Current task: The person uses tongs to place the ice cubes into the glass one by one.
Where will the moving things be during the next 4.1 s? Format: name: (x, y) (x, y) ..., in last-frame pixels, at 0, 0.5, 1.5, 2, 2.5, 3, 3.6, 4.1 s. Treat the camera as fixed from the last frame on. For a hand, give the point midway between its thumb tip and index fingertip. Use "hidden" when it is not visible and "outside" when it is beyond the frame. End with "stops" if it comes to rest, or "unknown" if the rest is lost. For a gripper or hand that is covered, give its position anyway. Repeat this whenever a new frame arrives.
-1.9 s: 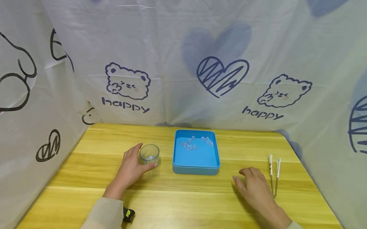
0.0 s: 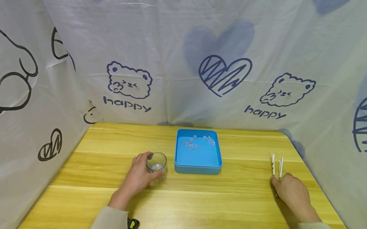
small clear glass: (157, 165) (163, 173) (176, 180) stops
white-tipped metal tongs: (278, 174) (278, 174) (278, 174) (278, 174) (276, 171) (276, 172) (277, 170) (266, 158)
left hand: (158, 159) (165, 168) (176, 175) stops
right hand: (272, 178) (270, 177) (269, 177) (269, 176) (269, 177) (269, 177) (271, 176) (265, 163)

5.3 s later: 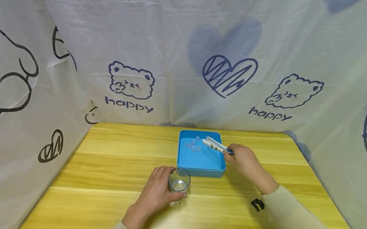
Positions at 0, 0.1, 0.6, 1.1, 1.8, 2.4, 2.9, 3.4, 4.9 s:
white-tipped metal tongs: (220, 148) (219, 148) (216, 148) (210, 150) (206, 151) (205, 154) (206, 155) (208, 156) (204, 167)
clear ice cube: hidden hidden hidden hidden hidden (191, 150) (191, 150) (193, 150) (184, 160)
right hand: (224, 152) (223, 153) (221, 153) (215, 153) (210, 154) (210, 155) (210, 157) (212, 158) (211, 169)

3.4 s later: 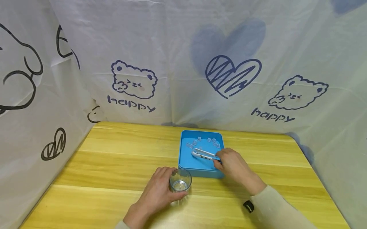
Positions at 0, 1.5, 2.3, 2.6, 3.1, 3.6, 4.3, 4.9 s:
white-tipped metal tongs: (210, 156) (206, 168) (203, 180) (203, 181) (203, 182) (203, 182) (204, 183) (206, 177)
clear ice cube: (194, 151) (185, 160) (179, 174) (179, 176) (180, 176) (180, 177) (178, 185) (178, 185)
right hand: (214, 159) (212, 170) (208, 181) (208, 182) (207, 183) (208, 183) (208, 184) (210, 177)

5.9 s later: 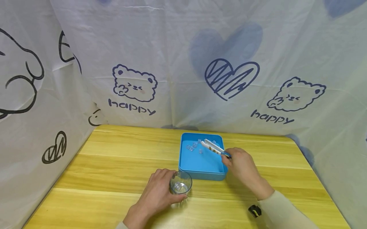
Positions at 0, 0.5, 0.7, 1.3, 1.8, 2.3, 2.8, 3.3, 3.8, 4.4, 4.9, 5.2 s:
white-tipped metal tongs: (218, 149) (214, 152) (213, 153) (212, 156) (212, 155) (212, 155) (213, 156) (213, 156) (215, 157) (209, 165) (205, 176) (202, 182)
clear ice cube: (201, 151) (201, 151) (201, 151) (201, 151) (200, 149) (200, 149) (201, 150) (201, 150) (201, 149) (193, 155) (184, 168) (181, 175)
right hand: (221, 154) (217, 156) (216, 158) (215, 159) (214, 159) (214, 159) (216, 160) (216, 161) (218, 162) (214, 167) (209, 178) (207, 184)

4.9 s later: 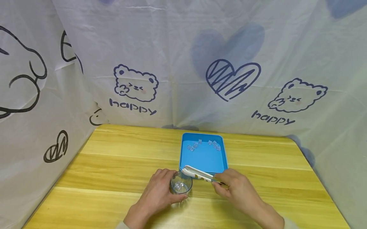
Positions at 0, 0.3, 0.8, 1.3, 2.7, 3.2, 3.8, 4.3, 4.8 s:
white-tipped metal tongs: (205, 177) (202, 182) (202, 184) (202, 185) (203, 183) (209, 164) (215, 148) (212, 146) (207, 150)
clear ice cube: (185, 169) (181, 175) (180, 177) (180, 177) hidden hidden hidden hidden hidden
right hand: (209, 179) (207, 185) (206, 185) (206, 186) (207, 185) (213, 167) (218, 151) (215, 149) (210, 152)

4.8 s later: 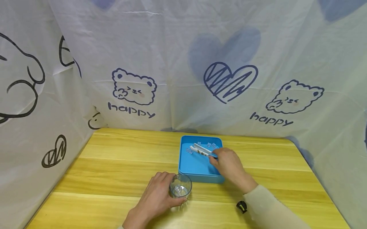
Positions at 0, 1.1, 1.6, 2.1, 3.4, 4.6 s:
white-tipped metal tongs: (206, 152) (204, 156) (207, 159) (208, 160) (209, 166) (202, 185)
clear ice cube: (191, 153) (191, 153) (194, 153) (195, 154) (192, 158) (179, 178)
right hand: (209, 154) (208, 159) (211, 162) (212, 164) (212, 167) (207, 187)

